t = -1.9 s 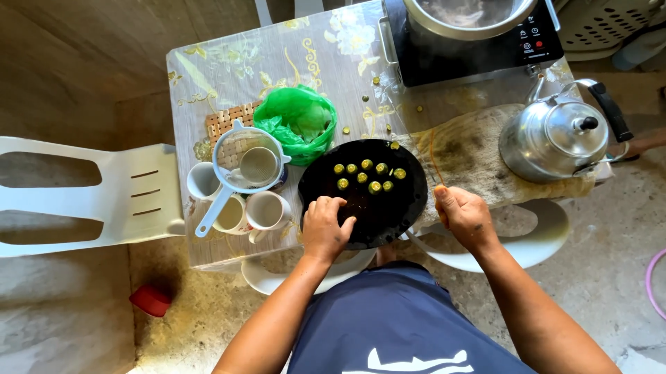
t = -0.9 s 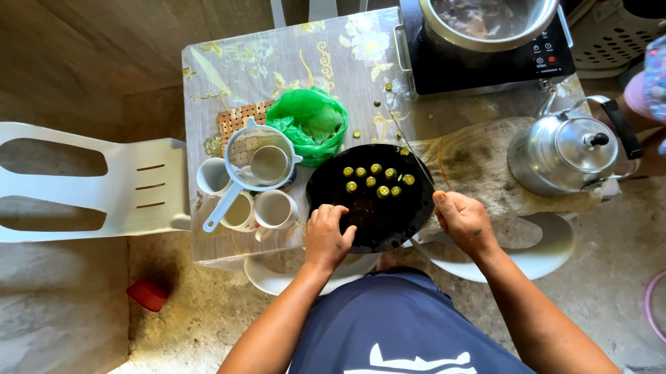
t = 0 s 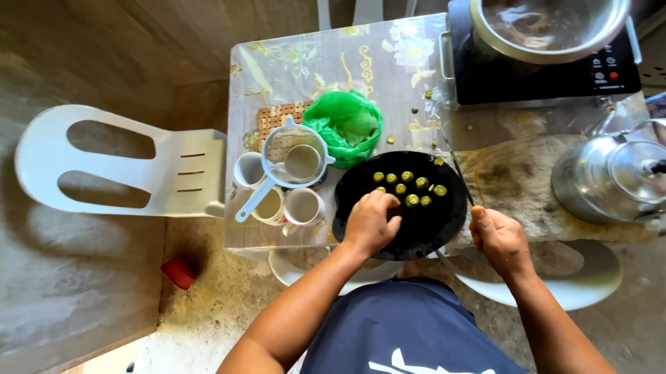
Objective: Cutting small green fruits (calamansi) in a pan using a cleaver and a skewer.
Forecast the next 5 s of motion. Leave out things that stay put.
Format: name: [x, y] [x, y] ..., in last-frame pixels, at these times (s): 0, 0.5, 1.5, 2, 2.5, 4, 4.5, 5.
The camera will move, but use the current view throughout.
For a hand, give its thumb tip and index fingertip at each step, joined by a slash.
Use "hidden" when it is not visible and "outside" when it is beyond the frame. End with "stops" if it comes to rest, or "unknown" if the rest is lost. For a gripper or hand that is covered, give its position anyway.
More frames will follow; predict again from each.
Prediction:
steel cleaver: [462, 179] [459, 169] [476, 182] [487, 179] [488, 188] [395, 205] stops
green plastic bag: [344, 127] [345, 117] [357, 113] [362, 105] [359, 110] stops
small green calamansi: hidden hidden hidden hidden [382, 122] hidden [395, 195] [395, 196]
left hand: [398, 219]/[395, 206] [382, 154]/[384, 144] [351, 147]/[352, 128] [368, 124]/[371, 120] [376, 127]/[377, 124] [387, 207]/[390, 200] [388, 205]/[386, 197] [387, 204]/[385, 196]
right hand: [477, 208]/[475, 235] [479, 206]/[478, 234] [494, 202]/[492, 228] [498, 204]/[495, 229] [504, 212]/[497, 232] [421, 244]/[428, 249] stops

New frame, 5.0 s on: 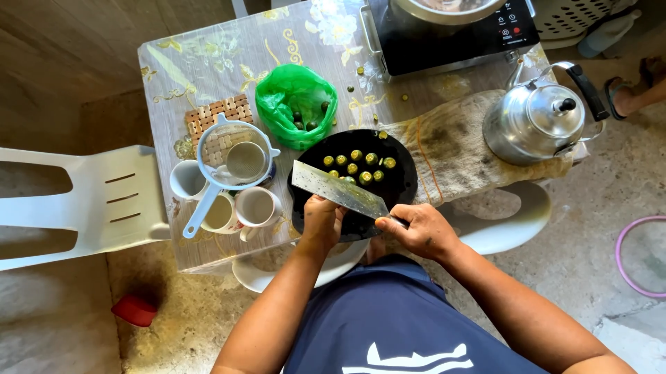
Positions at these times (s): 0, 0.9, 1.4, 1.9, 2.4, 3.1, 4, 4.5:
steel cleaver: [347, 193] [390, 184] [380, 185] [388, 173] [404, 165] [432, 152] [362, 176] [346, 191]
small green calamansi: [349, 181] [338, 192] [338, 190] [356, 189] [351, 183] stops
small green calamansi: hidden hidden hidden hidden hidden [322, 94] [344, 176] [347, 177]
left hand: [342, 191]/[338, 183] [334, 200]/[333, 184] [338, 199]/[335, 183] [350, 195]/[354, 184] [339, 163]/[340, 157] [323, 101]/[322, 93] [336, 183]/[338, 170] [341, 189]/[337, 180]
right hand: [379, 224]/[393, 227] [421, 218]/[438, 233] [410, 218]/[426, 233] [419, 210]/[430, 228] [430, 200]/[439, 220] [458, 192]/[462, 212] [396, 210]/[409, 226] [381, 224]/[391, 226]

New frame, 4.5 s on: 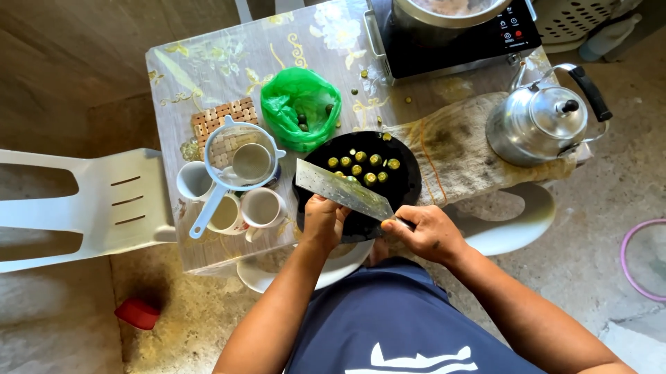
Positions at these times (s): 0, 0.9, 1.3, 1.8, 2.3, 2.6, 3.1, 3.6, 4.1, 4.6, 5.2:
steel cleaver: [351, 193] [398, 192] [391, 185] [344, 207] [347, 207] [387, 198] [349, 209] [347, 209] [380, 217] [363, 211] [407, 191]
small green calamansi: [351, 180] [337, 193] [334, 195] [343, 190] [340, 190] [339, 192] [344, 190] [347, 191] [337, 193] [345, 191] [339, 196]
left hand: [345, 192]/[341, 183] [335, 201]/[333, 188] [337, 204]/[331, 188] [335, 200]/[335, 186] [331, 197]/[334, 189] [335, 198]/[336, 188] [328, 193]/[335, 186] [335, 198]/[339, 187] [328, 197]/[332, 188] [334, 196]/[339, 187] [338, 203]/[335, 191]
right hand: [385, 226]/[395, 228] [430, 227]/[444, 241] [423, 220]/[435, 234] [379, 235]/[394, 236] [385, 233]/[400, 235] [419, 230]/[432, 237] [385, 237]/[400, 239] [383, 237]/[407, 240] [411, 243]/[429, 245] [397, 241]/[415, 243] [436, 225]/[447, 236]

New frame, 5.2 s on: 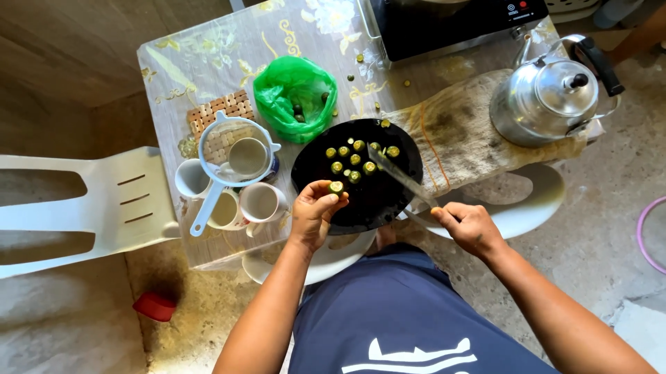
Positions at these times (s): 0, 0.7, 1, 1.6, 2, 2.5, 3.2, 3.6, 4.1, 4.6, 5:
steel cleaver: [404, 180] [399, 165] [389, 164] [388, 163] [389, 163] [392, 160] [416, 149] [421, 137] [416, 135] [421, 130] [393, 133]
green plastic bag: [296, 99] [296, 99] [296, 99] [296, 99] [296, 99] [296, 99] [300, 94] [284, 99] [276, 101] [280, 111] [280, 111]
small green calamansi: hidden hidden hidden hidden hidden hidden hidden hidden hidden [307, 56] [351, 125]
left hand: [333, 196]/[330, 183] [343, 191]/[335, 182] [341, 197]/[330, 184] [352, 189]/[348, 175] [353, 189]/[348, 176] [338, 176]/[331, 163] [297, 90]/[303, 84] [279, 112]/[279, 104] [280, 108]/[281, 104] [305, 70]/[305, 62] [339, 133]/[341, 125]
right hand: [434, 213]/[446, 224] [427, 200]/[443, 216] [420, 199]/[432, 210] [418, 198]/[430, 209] [419, 197]/[429, 208] [423, 196]/[436, 210] [444, 184]/[451, 200] [448, 171]/[453, 184] [444, 168]/[446, 177] [447, 165]/[447, 178] [423, 168]/[432, 179]

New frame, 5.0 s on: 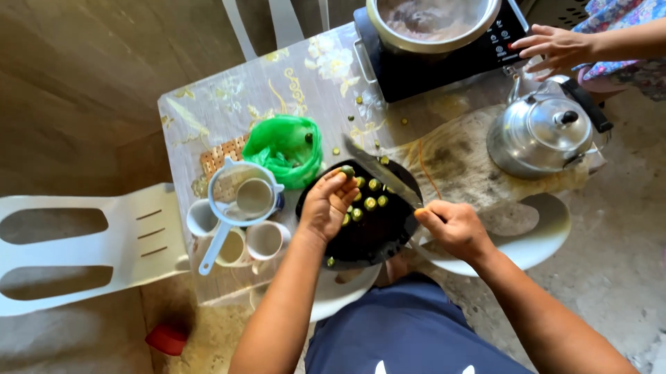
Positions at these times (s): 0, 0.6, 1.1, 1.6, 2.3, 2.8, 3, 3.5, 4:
steel cleaver: [388, 179] [346, 218] [380, 221] [413, 203] [429, 192] [424, 186] [415, 187] [399, 199] [394, 193]
small green calamansi: [347, 171] [345, 200] [350, 200] [352, 231] [353, 236] stops
left hand: [336, 177]/[339, 169] [337, 207]/[336, 198] [332, 209]/[336, 201] [355, 233]/[352, 219] [369, 245]/[367, 229] [355, 253]/[350, 238] [350, 253]/[345, 239] [339, 256]/[332, 245] [336, 263]/[331, 253]
right hand: [418, 213]/[428, 223] [385, 248]/[396, 249] [414, 253]/[421, 256] [444, 239]/[458, 254] [440, 232]/[451, 228] [430, 229]/[440, 223] [419, 229]/[428, 222] [394, 242]/[408, 234] [392, 213]/[398, 203]

